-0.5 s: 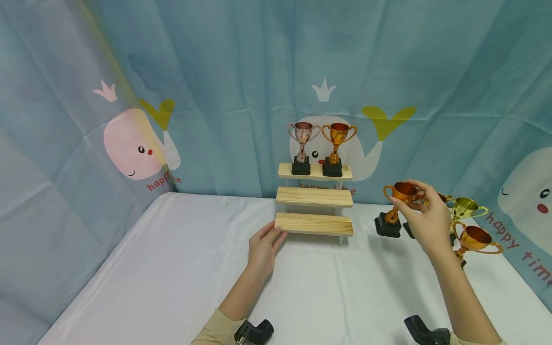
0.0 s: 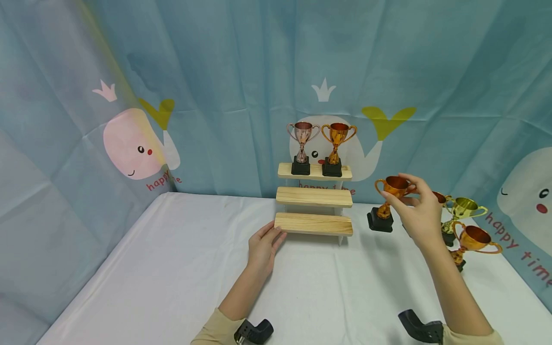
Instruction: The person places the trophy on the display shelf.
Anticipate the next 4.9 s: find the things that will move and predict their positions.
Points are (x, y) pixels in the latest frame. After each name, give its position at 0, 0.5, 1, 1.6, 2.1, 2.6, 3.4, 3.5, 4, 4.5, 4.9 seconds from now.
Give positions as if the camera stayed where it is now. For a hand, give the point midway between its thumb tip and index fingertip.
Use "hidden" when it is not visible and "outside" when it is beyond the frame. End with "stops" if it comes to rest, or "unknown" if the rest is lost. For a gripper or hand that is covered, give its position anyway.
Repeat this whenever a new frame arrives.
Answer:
orange-gold trophy with black base: (388, 202) (378, 196) (365, 191) (349, 187) (336, 183) (325, 179) (311, 177) (310, 177) (304, 176) stops
right hand: (389, 182) (378, 175) (363, 169) (347, 166) (334, 162) (321, 158) (304, 157) (302, 157) (296, 157) stops

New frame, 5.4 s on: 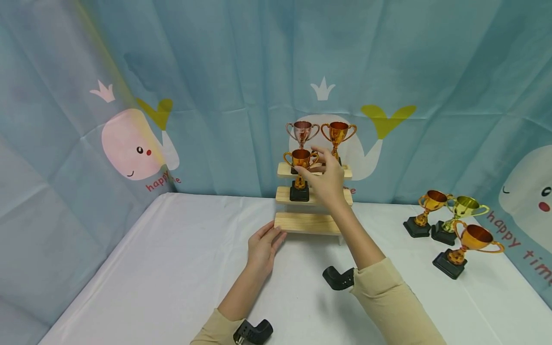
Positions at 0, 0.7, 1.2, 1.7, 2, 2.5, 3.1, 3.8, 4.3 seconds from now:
right hand: (299, 156) (314, 168) (332, 182) (350, 191) (365, 191) (389, 188) (418, 183) (457, 182) (483, 188)

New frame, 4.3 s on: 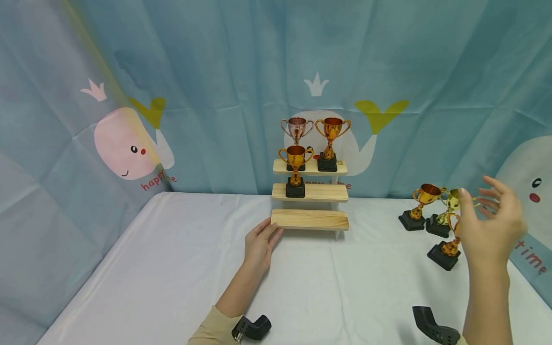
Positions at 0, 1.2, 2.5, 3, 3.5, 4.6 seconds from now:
orange-gold trophy with black base: (455, 242) (456, 242) (433, 231) (422, 226) (404, 221) (377, 200)
right hand: (475, 181) (471, 219) (440, 212) (426, 209) (405, 201) (376, 180)

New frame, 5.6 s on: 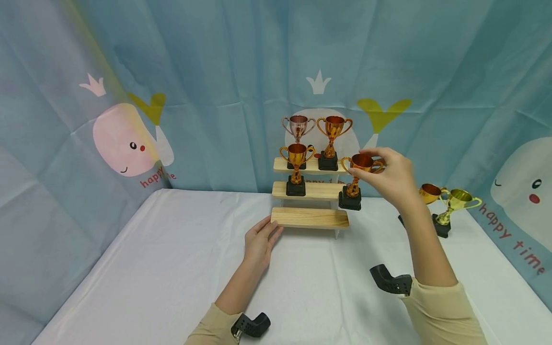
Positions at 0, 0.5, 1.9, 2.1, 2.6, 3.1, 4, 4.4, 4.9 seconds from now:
orange-gold trophy with black base: (355, 181) (344, 175) (331, 171) stops
right hand: (351, 162) (338, 155) (325, 151) (325, 151) (332, 149) (348, 153) (378, 164) (394, 168) (410, 175)

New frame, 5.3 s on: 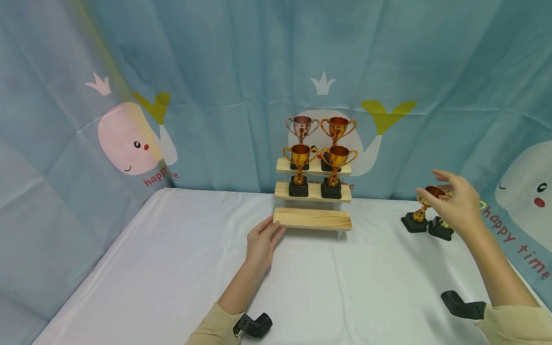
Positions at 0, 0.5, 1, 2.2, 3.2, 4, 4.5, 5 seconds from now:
orange-gold trophy with black base: (424, 209) (424, 209) (423, 209) (417, 209) (415, 210) (413, 212) (413, 209) (408, 207)
right hand: (424, 181) (437, 192) (434, 197) (422, 192) (417, 193) (418, 193) (416, 191) (412, 189)

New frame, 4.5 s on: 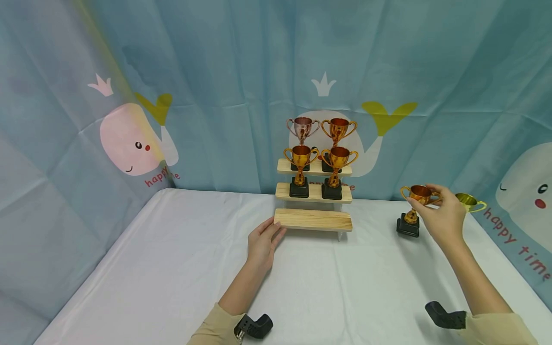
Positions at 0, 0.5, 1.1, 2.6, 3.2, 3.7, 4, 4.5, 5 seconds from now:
orange-gold trophy with black base: (414, 210) (409, 208) (399, 207) (339, 198) (321, 198) (311, 198) (305, 198) (301, 199) (299, 199)
right hand: (417, 192) (412, 190) (402, 187) (335, 178) (316, 179) (305, 179) (299, 180) (293, 181) (291, 182)

